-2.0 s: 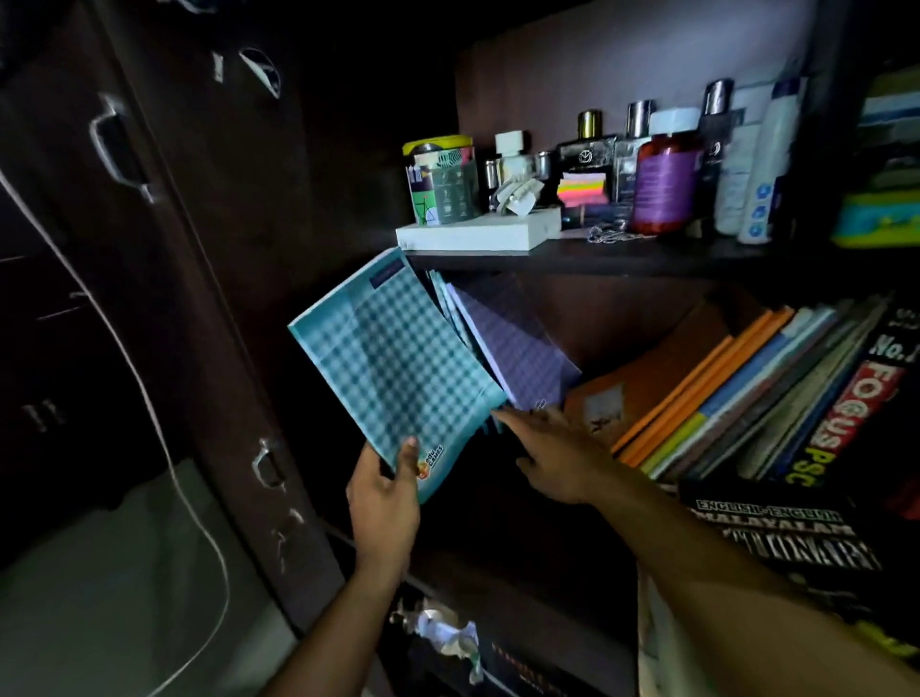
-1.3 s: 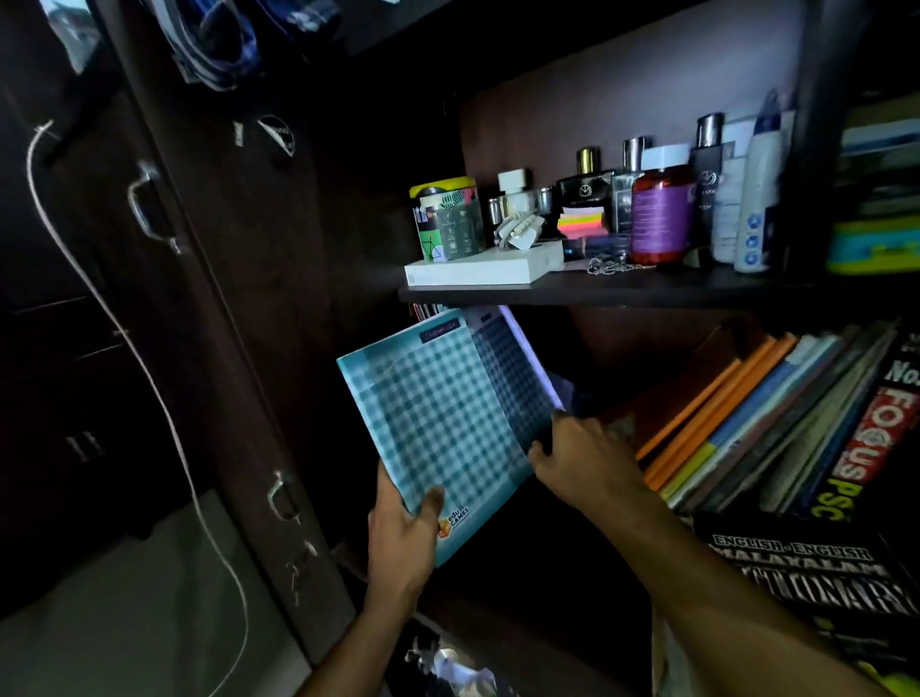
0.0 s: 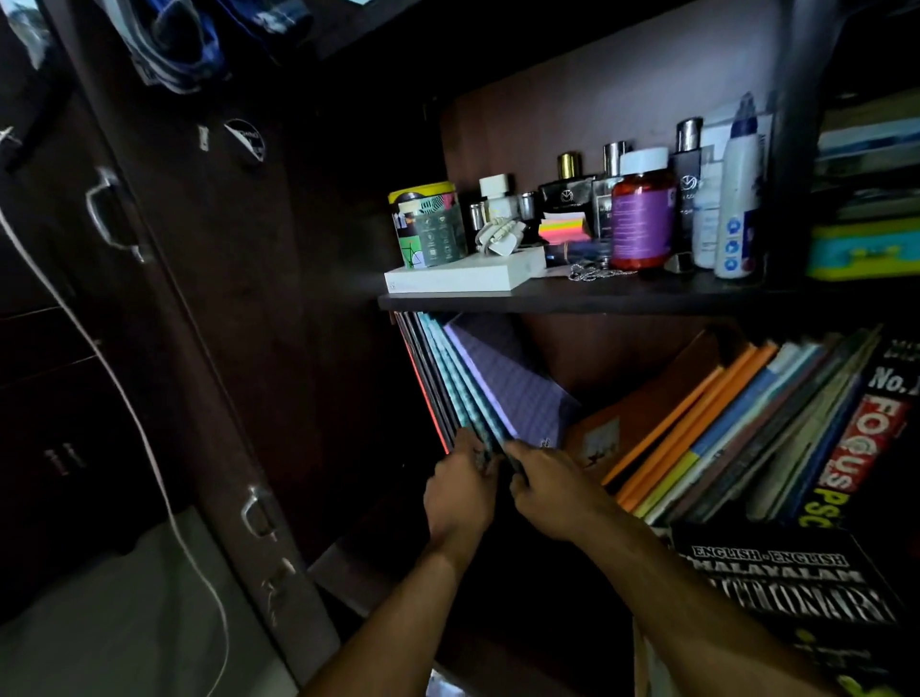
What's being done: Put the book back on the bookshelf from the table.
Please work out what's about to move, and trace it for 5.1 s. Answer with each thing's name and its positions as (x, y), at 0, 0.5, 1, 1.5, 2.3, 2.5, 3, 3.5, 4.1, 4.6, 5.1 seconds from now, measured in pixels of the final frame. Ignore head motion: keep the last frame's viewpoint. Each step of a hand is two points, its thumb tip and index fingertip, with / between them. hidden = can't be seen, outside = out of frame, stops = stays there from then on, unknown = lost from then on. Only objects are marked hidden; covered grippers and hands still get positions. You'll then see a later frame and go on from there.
black Malayalam dictionary with yellow flower: (791, 604) (791, 604) (806, 682) (835, 684) (798, 636) (824, 673) (799, 587) (659, 573) (641, 573) (629, 585) (675, 583)
bunch of orange and multicoloured thin books: (714, 428) (714, 428) (714, 428) (714, 428) (714, 428) (714, 428) (714, 428) (745, 397) (599, 374) (495, 400) (507, 410)
left hand: (496, 457)/(479, 452) (548, 526)/(525, 489) (566, 537)/(546, 515) outside/(701, 637) (746, 661)/(716, 577) (770, 684)/(752, 610) (802, 673)/(738, 573) (622, 623)/(600, 575) (614, 602)/(567, 543) (611, 606)/(588, 555) (648, 608)/(635, 570)
right hand: (518, 477)/(500, 445) (509, 474)/(508, 478) outside/(870, 658) outside outside outside outside (754, 466)/(780, 438) (625, 374)/(673, 344) (530, 420)/(540, 375) (833, 591)/(850, 615)

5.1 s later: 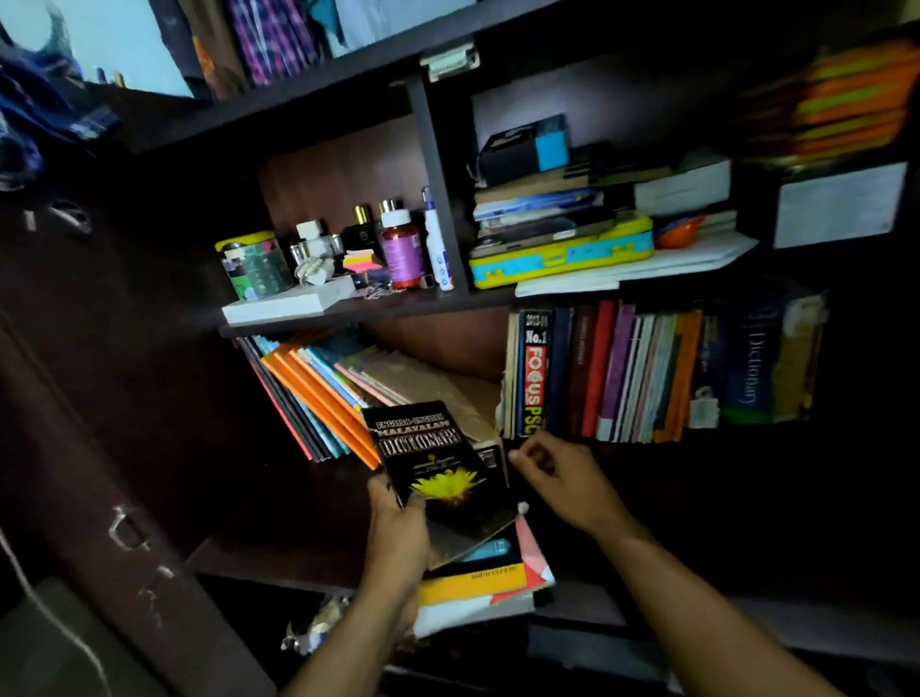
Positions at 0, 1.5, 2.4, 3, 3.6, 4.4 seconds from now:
black Malayalam dictionary with yellow flower: (441, 479) (543, 372) (556, 369) (524, 380) (561, 365) (562, 368)
black book with coloured bars: (474, 555) (474, 555) (474, 555) (474, 555) (474, 555) (511, 501)
left hand: (418, 493)/(410, 474) (546, 392)/(552, 383) (536, 388)/(500, 364) (485, 390)/(513, 400) (550, 387)/(498, 365) (472, 467)/(436, 420)
right hand: (513, 456)/(522, 466) (552, 408)/(552, 376) (555, 410)/(572, 375) (506, 462)/(534, 397) (539, 442)/(545, 398) (529, 453)/(527, 441)

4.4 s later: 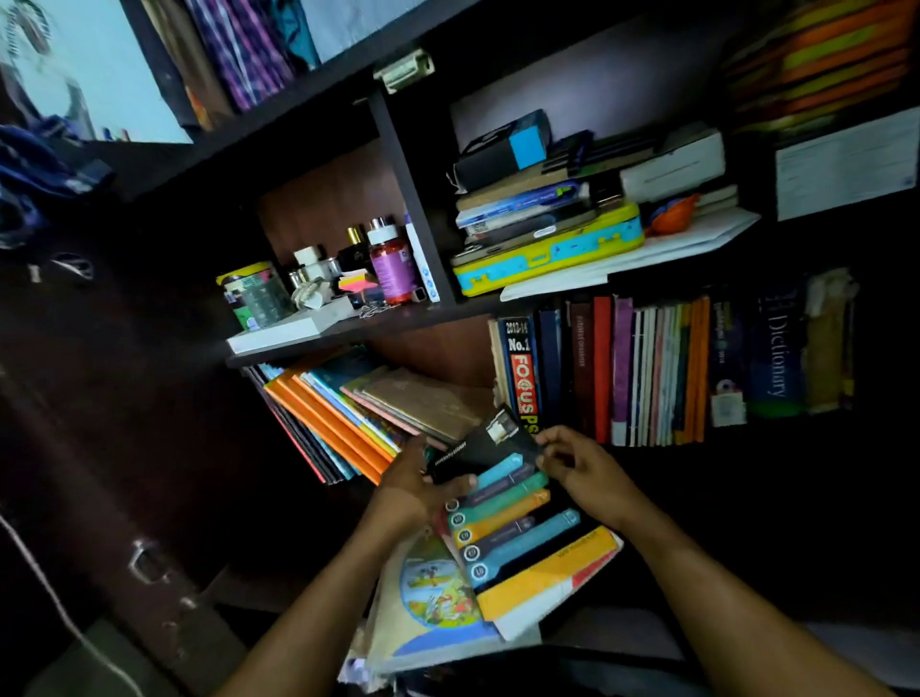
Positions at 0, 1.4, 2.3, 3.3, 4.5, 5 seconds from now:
black book with coloured bars: (515, 517) (528, 374) (557, 357) (563, 360) (563, 360) hidden
white and red Akira notebook: (546, 601) (546, 601) (546, 601) (492, 577) (516, 418) (521, 376)
left hand: (475, 483)/(438, 435) (520, 419)/(498, 368) (578, 413)/(551, 364) (449, 542)/(441, 514) (514, 446)/(495, 398) (520, 414)/(492, 368)
right hand: (537, 464)/(533, 451) (549, 425)/(564, 384) (572, 426)/(574, 423) (518, 465)/(536, 474) (524, 424)/(554, 380) (548, 417)/(541, 409)

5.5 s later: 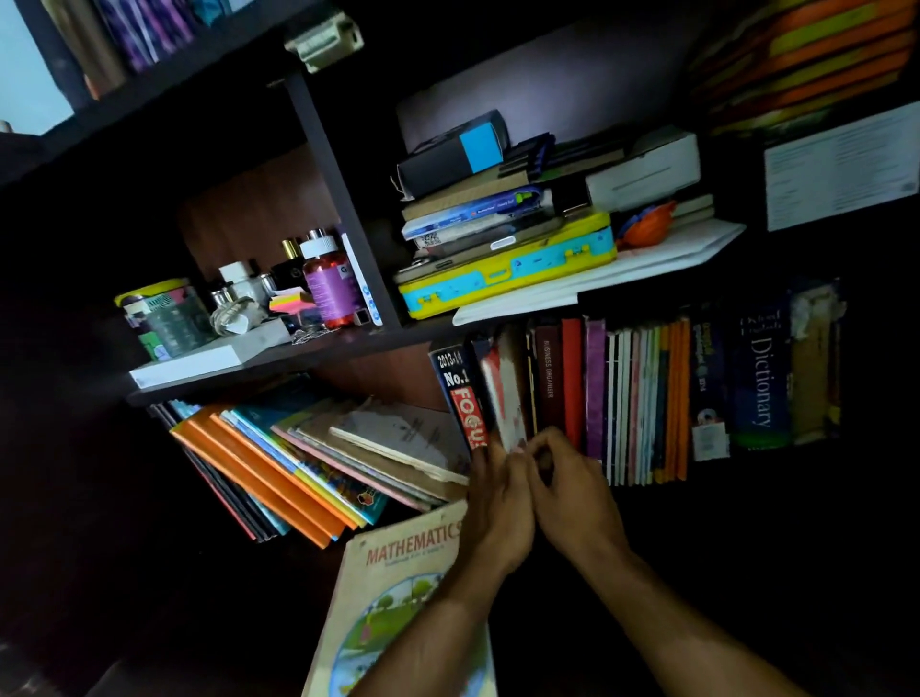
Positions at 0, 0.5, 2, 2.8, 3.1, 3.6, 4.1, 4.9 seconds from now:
white and red Akira notebook: (503, 395) (521, 387) (526, 407) stops
Mathematics textbook: (395, 611) (395, 611) (484, 627) (490, 584) (493, 608) (464, 616) stops
orange-brown patterned book: hidden hidden outside (337, 617) (229, 552) (215, 537) (287, 487) (297, 463)
worn off-white booklets: (405, 438) (405, 438) (405, 438) (405, 438) (405, 438) (379, 435) (377, 403) (373, 438)
left hand: (517, 446)/(502, 417) (523, 456)/(522, 439) (397, 579)/(398, 572) (277, 553)/(264, 541) (163, 527)/(146, 513) (183, 545)/(150, 514) (270, 497)/(237, 461) (321, 471)/(306, 446)
right hand: (519, 453)/(525, 459) (532, 465)/(534, 476) (481, 522)/(486, 529) (496, 506)/(493, 516) (492, 533)/(488, 529) (358, 500)/(367, 422) (383, 437)/(399, 410) (336, 498)/(364, 432)

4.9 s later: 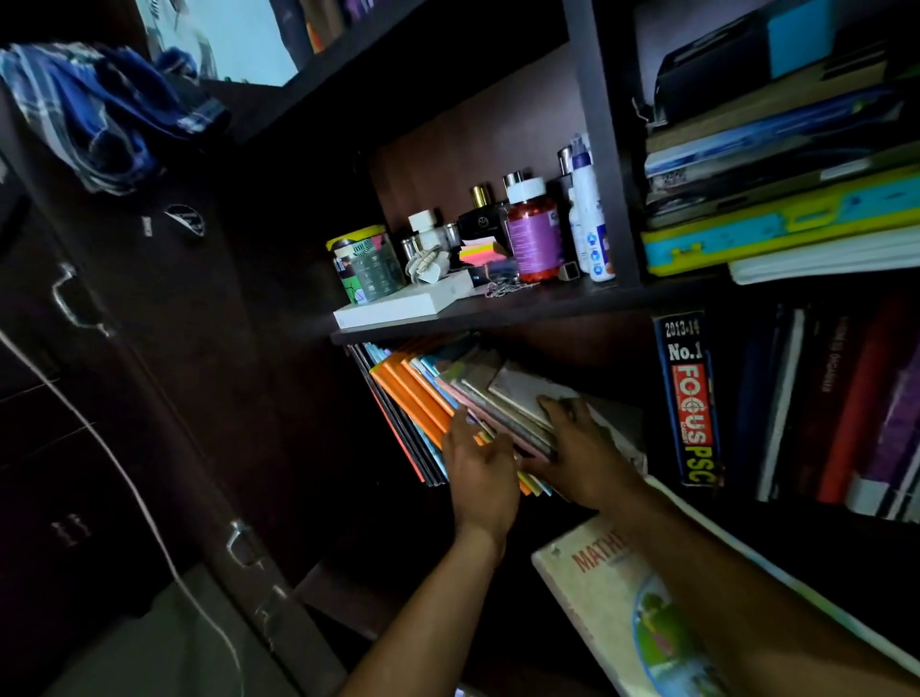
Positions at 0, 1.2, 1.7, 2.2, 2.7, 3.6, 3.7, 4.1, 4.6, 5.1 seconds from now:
Mathematics textbook: (654, 618) (514, 423) (466, 432) (503, 435) (531, 412) (461, 393) (465, 402) (473, 401) (479, 391) (477, 395)
bunch of orange and multicoloured thin books: (428, 395) (428, 395) (428, 395) (428, 395) (454, 420) (412, 389) (411, 387) (416, 378) stops
worn off-white booklets: (553, 405) (620, 483) (575, 410) (605, 366) (634, 393) (593, 427) stops
left hand: (506, 433)/(490, 404) (442, 388)/(431, 370) (372, 391)/(350, 382) (420, 396)/(401, 391) (460, 408)/(415, 407) (443, 424)/(393, 403) (446, 422)/(392, 398) (470, 407)/(405, 390) (476, 397)/(424, 375) (489, 423)/(431, 387)
right hand: (514, 462)/(541, 397) (602, 431)/(589, 397) (596, 454)/(584, 403) (595, 421)/(609, 371) (545, 476)/(579, 415) (460, 447)/(491, 399) (476, 471)/(492, 403) (494, 450)/(502, 397) (499, 468)/(506, 399) (505, 469)/(518, 421)

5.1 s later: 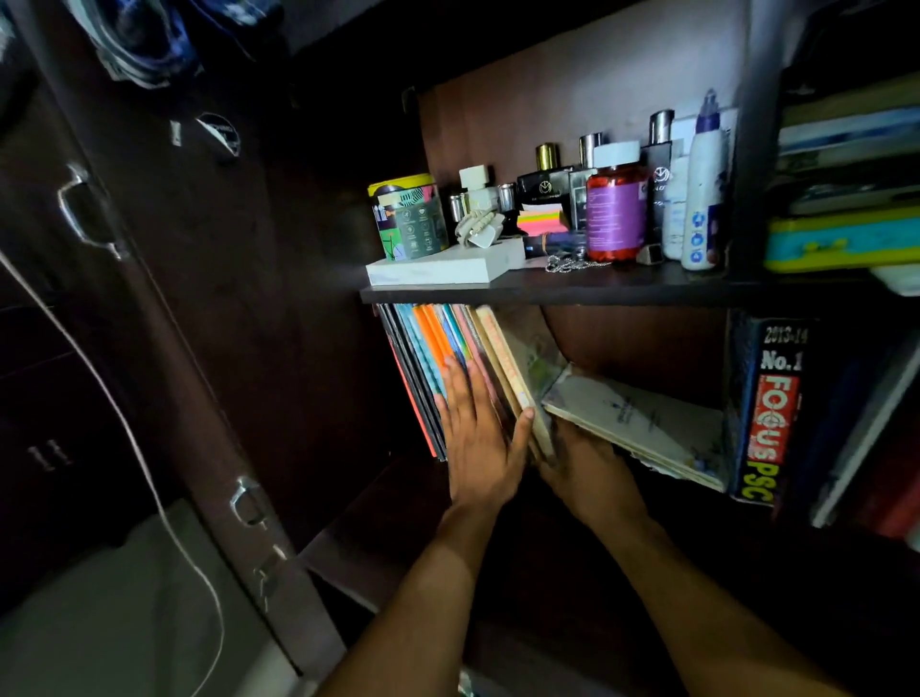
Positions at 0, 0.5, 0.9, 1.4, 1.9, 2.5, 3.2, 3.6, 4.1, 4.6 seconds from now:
bunch of orange and multicoloured thin books: (453, 348) (472, 392) stops
left hand: (525, 408)/(467, 361) (816, 643)/(722, 507) unknown
right hand: (532, 457)/(550, 408) outside/(828, 636) unknown

